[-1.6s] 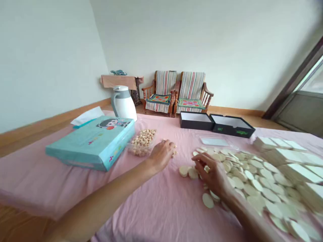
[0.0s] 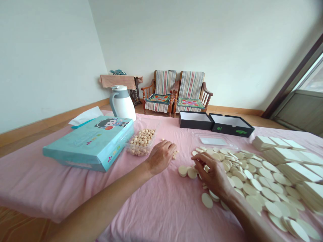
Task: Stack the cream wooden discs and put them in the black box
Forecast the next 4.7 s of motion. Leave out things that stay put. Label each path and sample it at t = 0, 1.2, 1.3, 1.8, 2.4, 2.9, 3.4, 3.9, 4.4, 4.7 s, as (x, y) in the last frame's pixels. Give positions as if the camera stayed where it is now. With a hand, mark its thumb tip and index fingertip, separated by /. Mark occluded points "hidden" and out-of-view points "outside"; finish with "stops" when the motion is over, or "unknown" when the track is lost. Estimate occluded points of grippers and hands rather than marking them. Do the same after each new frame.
left hand: (173, 152)/(175, 153) (164, 136)/(166, 135) (157, 130)/(159, 127) (177, 157)/(179, 156) (162, 136)/(164, 135) (176, 155)/(181, 154) (174, 155)/(179, 153) (156, 134)/(160, 130) (176, 157)/(181, 158) (175, 155)/(179, 155)

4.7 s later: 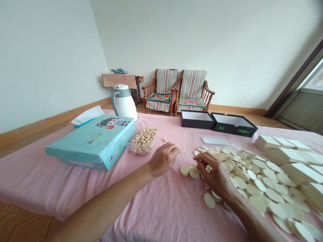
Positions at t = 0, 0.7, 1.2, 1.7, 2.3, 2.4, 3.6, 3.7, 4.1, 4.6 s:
left hand: (177, 154)/(181, 154) (177, 160)/(180, 162) (172, 166)/(174, 167) (167, 165)/(167, 167) (161, 162)/(163, 165) (160, 163)/(163, 166) (157, 162)/(157, 164) stops
right hand: (199, 162)/(195, 162) (199, 162)/(195, 161) (187, 154)/(182, 153) (178, 141)/(173, 141) (174, 139)/(171, 138) (177, 145)/(174, 143) (166, 140)/(165, 140) (166, 135)/(165, 135) (157, 123)/(155, 121) unknown

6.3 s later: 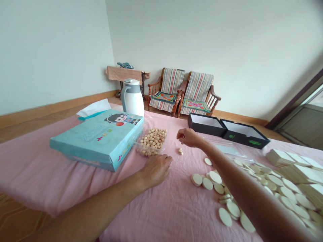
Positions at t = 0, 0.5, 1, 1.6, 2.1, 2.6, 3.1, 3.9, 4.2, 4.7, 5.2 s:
clear plastic tub of wooden beads: (152, 141) (152, 141) (152, 141) (152, 141) (152, 141) (152, 141) (152, 141) (158, 141) (157, 141) (184, 144) (190, 146)
clear plastic lid with cartoon label: (228, 149) (228, 149) (228, 149) (228, 149) (228, 149) (228, 149) (228, 149) (256, 158) (267, 163) (302, 170) (291, 120)
left hand: (168, 166)/(168, 168) (168, 166)/(167, 169) (168, 167)/(167, 169) (168, 166)/(168, 168) (168, 166)/(168, 169) (168, 167)/(168, 169) (168, 166)/(168, 169) (158, 154)/(158, 149) (162, 154)/(161, 153) (168, 150)/(174, 150) (161, 132)/(166, 125)
right hand: (181, 138)/(178, 139) (186, 145)/(182, 146) (179, 136)/(176, 136) (177, 139)/(175, 137) (180, 152)/(177, 152) (172, 130)/(168, 127) (218, 146)/(214, 144) (211, 151)/(209, 148) (215, 150)/(212, 146) (240, 150)/(236, 149) (301, 124)/(286, 123)

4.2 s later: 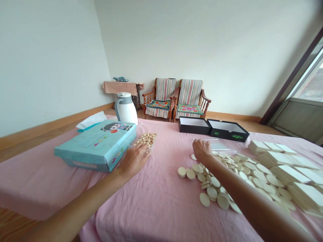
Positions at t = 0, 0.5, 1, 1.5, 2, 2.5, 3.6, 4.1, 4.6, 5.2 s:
clear plastic tub of wooden beads: (145, 143) (168, 143) (171, 144) stops
clear plastic lid with cartoon label: (218, 147) (230, 146) (219, 113) (169, 126) (170, 134) (171, 133) (171, 133) (173, 132) stops
left hand: (149, 153)/(149, 152) (155, 149)/(161, 149) (147, 135)/(152, 128) (152, 132)/(150, 125) (154, 137)/(152, 132) (155, 129)/(152, 129) unknown
right hand: (199, 146)/(197, 144) (216, 143)/(214, 143) (250, 116)/(242, 117) (193, 126)/(192, 128) (193, 133)/(193, 135) (190, 132)/(191, 134) (186, 131)/(189, 135) (192, 135)/(194, 139) (195, 141)/(197, 143) (195, 138)/(196, 140)

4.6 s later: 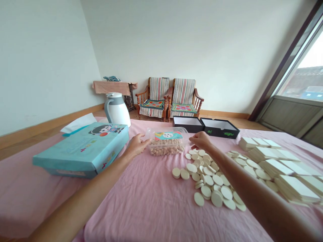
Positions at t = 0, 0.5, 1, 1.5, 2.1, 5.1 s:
clear plastic tub of wooden beads: (167, 147) (167, 146) (167, 146) (167, 146) (166, 145) (144, 128)
clear plastic lid with cartoon label: (168, 135) (167, 134) (167, 134) (167, 135) (166, 135) (144, 121)
left hand: (150, 139)/(146, 135) (147, 138)/(145, 134) (147, 138)/(146, 134) (151, 139)/(146, 145) (150, 139)/(147, 147) (146, 154)/(148, 148)
right hand: (189, 141)/(190, 143) (188, 138)/(190, 140) (189, 137)/(191, 138) (185, 138)/(190, 144) (185, 138)/(190, 145) (159, 123)/(158, 127)

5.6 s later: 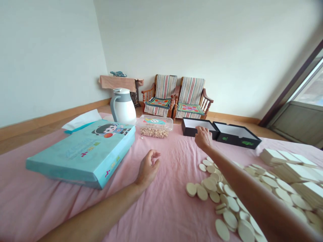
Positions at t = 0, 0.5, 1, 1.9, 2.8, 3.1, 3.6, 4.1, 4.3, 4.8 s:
black box with white interior: (199, 128) (198, 129) (193, 145) (175, 154) (170, 154) stops
cream wooden disc: (203, 167) (203, 167) hidden hidden (214, 164) (211, 174) (211, 183) hidden hidden hidden
left hand: (158, 162)/(160, 156) (158, 162)/(161, 157) (161, 158)/(162, 153) (156, 154)/(153, 144) (150, 153)/(150, 142) (150, 153)/(150, 143) (151, 153)/(150, 143) (150, 153)/(149, 141) (149, 146)/(145, 140) (144, 144)/(141, 139)
right hand: (197, 134)/(194, 127) (192, 133)/(190, 131) (180, 152)/(177, 154) (196, 158)/(190, 156) (213, 162)/(209, 159) (210, 175)/(206, 174) (213, 187)/(205, 180) (201, 193)/(192, 181) (196, 198)/(186, 188) (187, 194)/(192, 185)

